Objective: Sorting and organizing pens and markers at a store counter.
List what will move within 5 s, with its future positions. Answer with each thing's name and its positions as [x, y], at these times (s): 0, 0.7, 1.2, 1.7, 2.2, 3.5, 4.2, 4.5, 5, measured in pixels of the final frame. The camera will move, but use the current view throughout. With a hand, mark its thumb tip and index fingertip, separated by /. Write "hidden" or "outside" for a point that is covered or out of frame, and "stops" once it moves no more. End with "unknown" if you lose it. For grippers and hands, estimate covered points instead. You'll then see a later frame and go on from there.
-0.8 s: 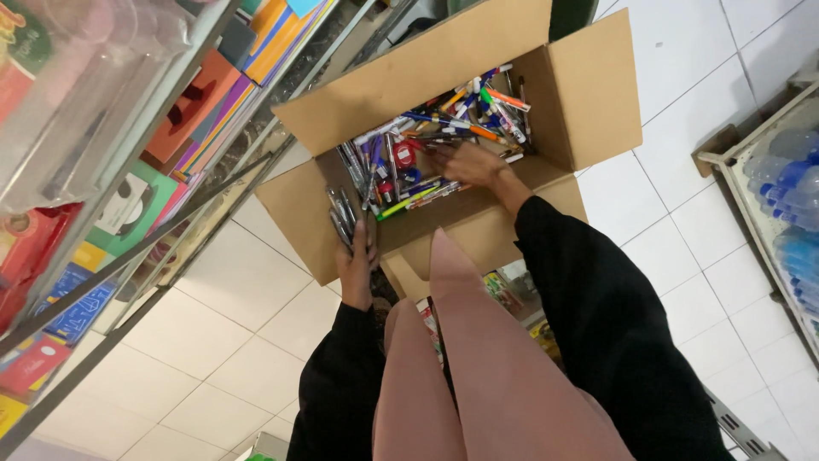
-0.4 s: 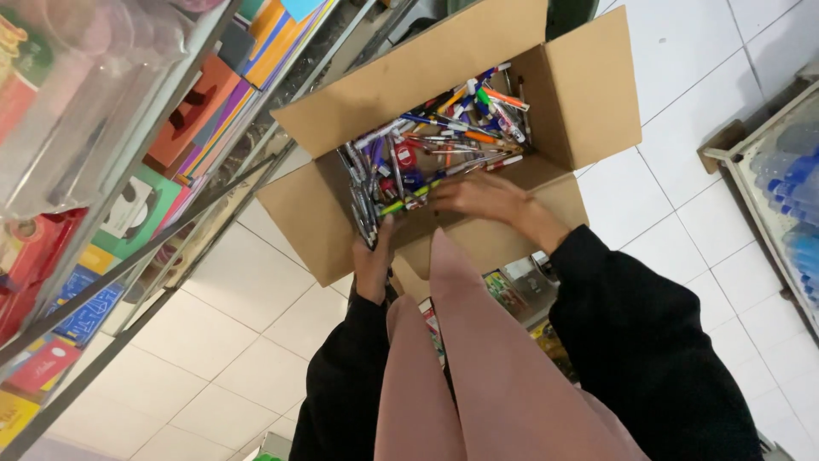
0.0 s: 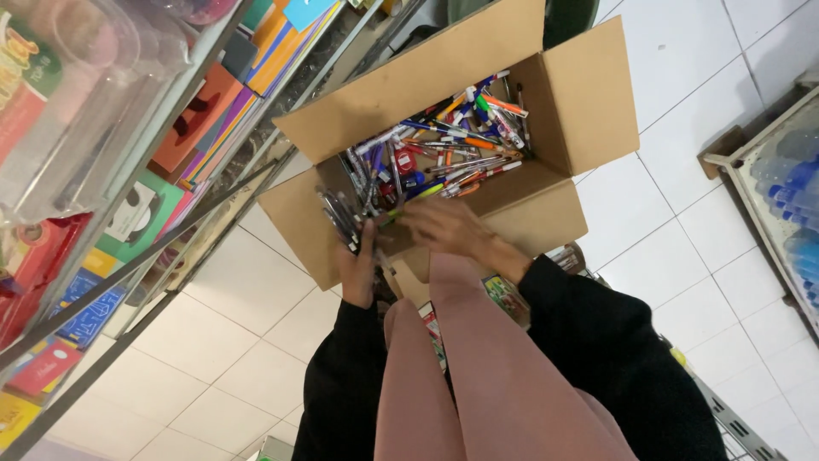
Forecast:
bunch of black and clear pens: [344, 223] [336, 226] [342, 233] [317, 250] [317, 252] [313, 251] [324, 242] [324, 243] [313, 248]
red pen: hidden hidden [366, 207] [331, 216] [334, 219] [333, 220] [341, 212] [343, 212] [332, 219]
left hand: [368, 224]/[365, 223] [352, 231]/[357, 229] [356, 236]/[372, 241] [333, 249]/[338, 241] [336, 251]/[342, 242] [334, 251]/[343, 246] [339, 241]/[350, 235] [341, 244]/[353, 238] [330, 248]/[345, 244]
right hand: [410, 228]/[403, 215] [434, 185]/[413, 171] [409, 181]/[387, 166] [393, 191]/[377, 183] [386, 193]/[364, 179] [446, 181]/[433, 174] [443, 196]/[439, 185] [412, 198]/[403, 196] [403, 200]/[404, 199]

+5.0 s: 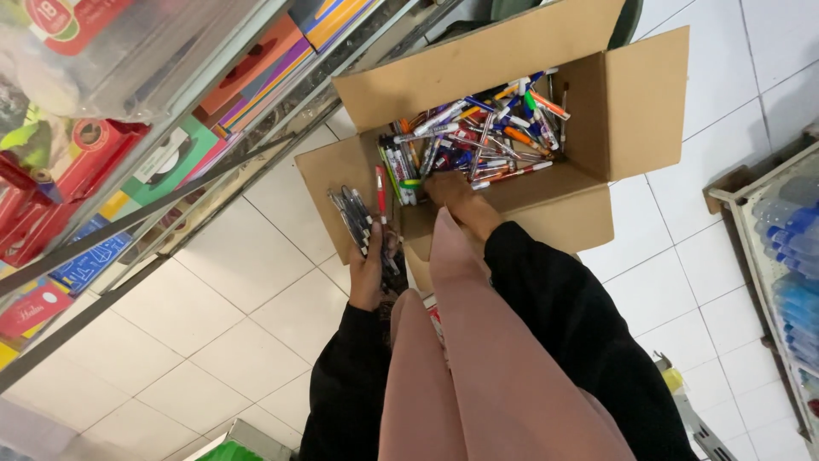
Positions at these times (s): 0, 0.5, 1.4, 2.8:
bunch of black and clear pens: [357, 220] [357, 220] [354, 226] [402, 256]
red pen: [381, 195] [381, 196] [384, 203] [426, 263]
left hand: [376, 222]/[388, 222] [375, 224]/[384, 218] [374, 232]/[383, 233] [416, 274]/[418, 282]
right hand: [433, 193]/[434, 192] [428, 207]/[432, 197] [491, 215]/[493, 196] [438, 268]/[418, 260]

